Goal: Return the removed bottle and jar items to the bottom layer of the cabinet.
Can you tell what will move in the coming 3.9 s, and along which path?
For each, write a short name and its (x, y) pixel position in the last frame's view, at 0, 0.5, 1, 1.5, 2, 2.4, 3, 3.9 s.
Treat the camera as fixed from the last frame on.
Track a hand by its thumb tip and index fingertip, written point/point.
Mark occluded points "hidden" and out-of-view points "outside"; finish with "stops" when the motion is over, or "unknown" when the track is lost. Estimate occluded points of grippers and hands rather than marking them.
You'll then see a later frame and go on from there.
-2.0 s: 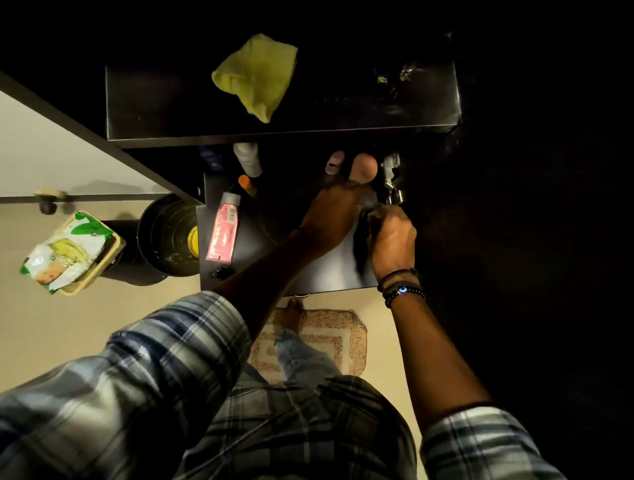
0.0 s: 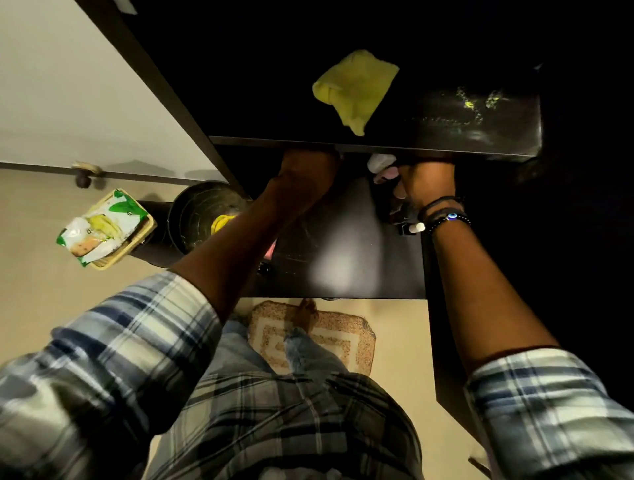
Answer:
dark blue lotion bottle: hidden hidden (364, 167) (336, 171) (336, 171) (336, 171) (336, 171) (318, 172)
small pink roll-on bottle: (386, 175) (386, 175) (389, 193) (386, 189) (383, 196) (392, 225) (407, 244) hidden
slim tube with orange cap: (296, 184) (296, 184) (298, 185) (300, 185) (330, 194) (378, 196) (390, 199) (388, 201)

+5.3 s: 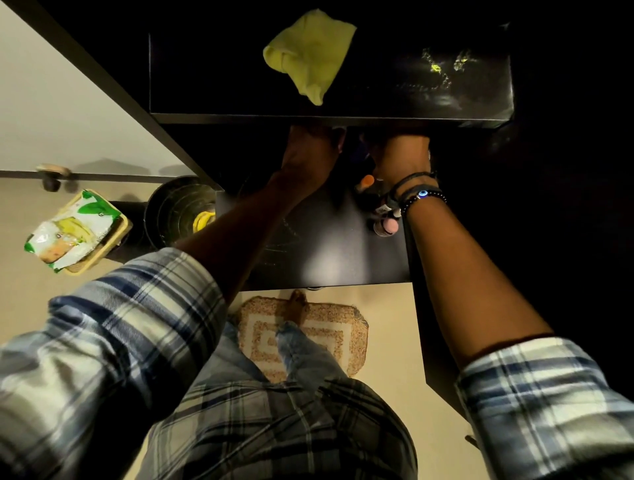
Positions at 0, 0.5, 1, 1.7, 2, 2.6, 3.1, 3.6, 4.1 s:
yellow cloth: (311, 53) (311, 53) (309, 47) (292, 255) (285, 165) (273, 240) (251, 221) (291, 166) (266, 267)
dark blue lotion bottle: (361, 146) (372, 139) (370, 142) stops
left hand: (333, 137)/(322, 134) (339, 138)/(329, 132) (269, 178)/(268, 147) (220, 149)/(201, 84) (231, 161)/(203, 93) (209, 156)/(197, 93) (204, 152)/(194, 95) (217, 155)/(195, 94) (207, 151)/(197, 92)
right hand: (385, 150)/(387, 148) (359, 147)/(377, 144) (310, 70)/(339, 45) (286, 282)/(286, 265) (270, 198)/(279, 175) (265, 278)/(266, 250) (235, 261)/(236, 237) (275, 194)/(287, 174) (262, 300)/(257, 277)

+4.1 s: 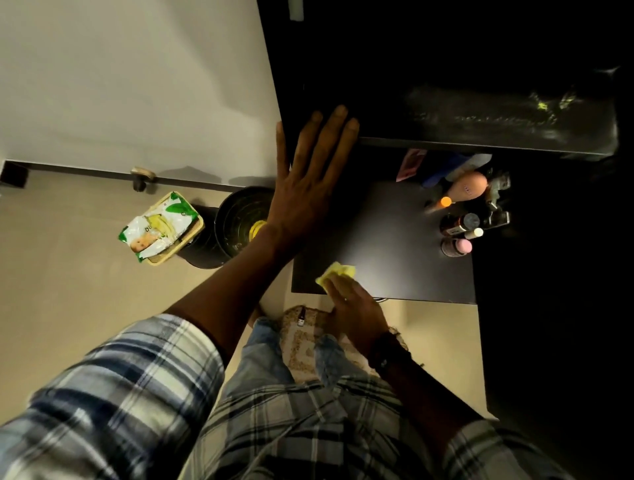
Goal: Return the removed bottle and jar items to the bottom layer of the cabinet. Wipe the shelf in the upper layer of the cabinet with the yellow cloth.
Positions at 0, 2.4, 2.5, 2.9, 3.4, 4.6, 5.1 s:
yellow cloth: (336, 274) hidden hidden (359, 249) (359, 249) (351, 186) (334, 264)
small dark nail polish bottle: (301, 316) hidden (299, 317) (269, 319) (439, 268) hidden (446, 267)
left hand: (323, 165)/(345, 119) (270, 321)/(268, 304) (268, 326)/(264, 310) (240, 338)/(247, 332) (354, 271)/(340, 253) (305, 280)/(293, 260) (298, 279)/(295, 259)

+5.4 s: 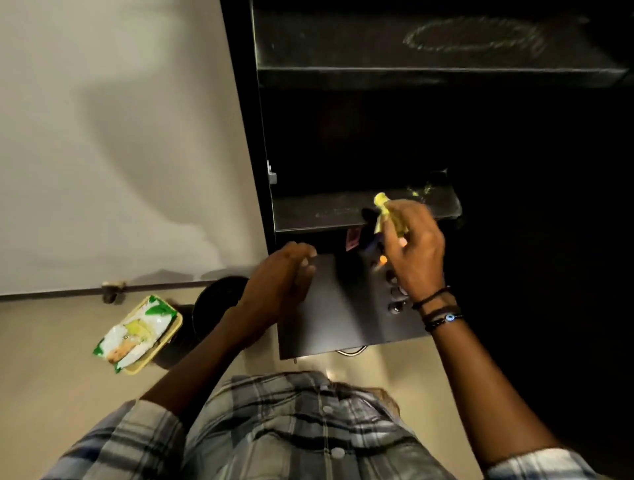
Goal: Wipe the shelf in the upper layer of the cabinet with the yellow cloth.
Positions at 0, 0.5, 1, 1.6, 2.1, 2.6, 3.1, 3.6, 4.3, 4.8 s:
yellow cloth: (387, 213) (321, 213) (349, 186) (415, 187) (442, 182) (298, 214) (402, 195) (599, 15) (564, 6) outside
left hand: (314, 268)/(314, 253) (312, 210)/(336, 176) (308, 216)/(305, 203) (294, 211)/(281, 209) (305, 217)/(293, 208) (291, 200)/(297, 164) (303, 207)/(317, 177) (320, 138)/(355, 79) outside outside
right hand: (393, 219)/(390, 207) (292, 243)/(289, 234) (336, 205)/(337, 197) (397, 198)/(406, 192) (429, 194)/(435, 192) (297, 236)/(285, 211) (405, 208)/(395, 201) (596, 48)/(598, 15) (557, 28)/(543, 36) (285, 44)/(285, 46)

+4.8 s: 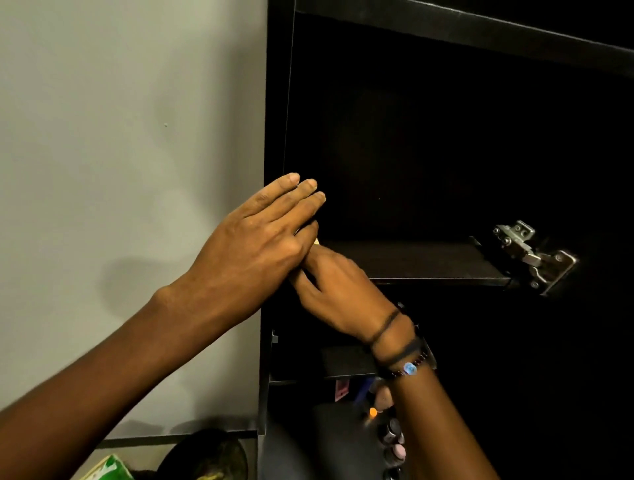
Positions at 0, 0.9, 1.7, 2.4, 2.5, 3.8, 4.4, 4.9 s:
yellow cloth: (316, 242) (470, 244) (386, 240) outside outside (552, 8) (545, 33) (455, 17)
left hand: (304, 230)/(309, 215) (292, 222)/(315, 206) (285, 161)/(322, 158) outside outside outside outside outside
right hand: (291, 267)/(291, 263) (455, 251)/(459, 264) (395, 243)/(380, 232) outside outside outside/(553, 31) (565, 12)/(564, 41) outside/(450, 18)

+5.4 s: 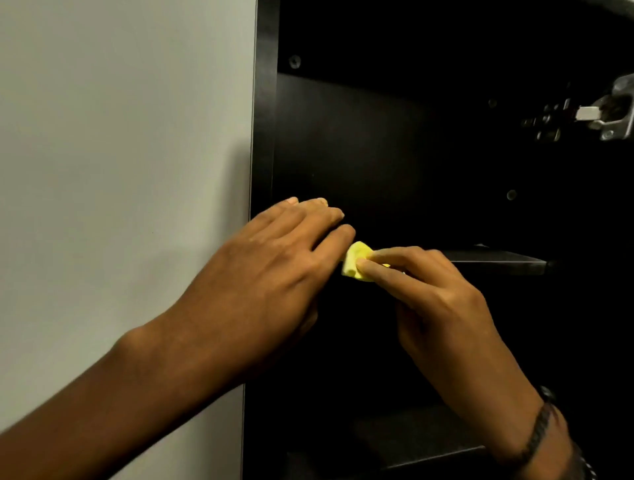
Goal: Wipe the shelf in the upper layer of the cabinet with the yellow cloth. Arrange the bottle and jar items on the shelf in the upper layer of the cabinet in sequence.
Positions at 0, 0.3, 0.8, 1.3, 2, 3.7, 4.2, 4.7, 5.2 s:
yellow cloth: (358, 260) (395, 427) (355, 420) outside outside hidden hidden hidden hidden
left hand: (324, 273)/(342, 233) (321, 432)/(365, 367) (310, 479)/(329, 447) outside outside outside unknown
right hand: (382, 302)/(357, 264) (413, 443)/(395, 426) (372, 444)/(353, 424) outside outside outside unknown

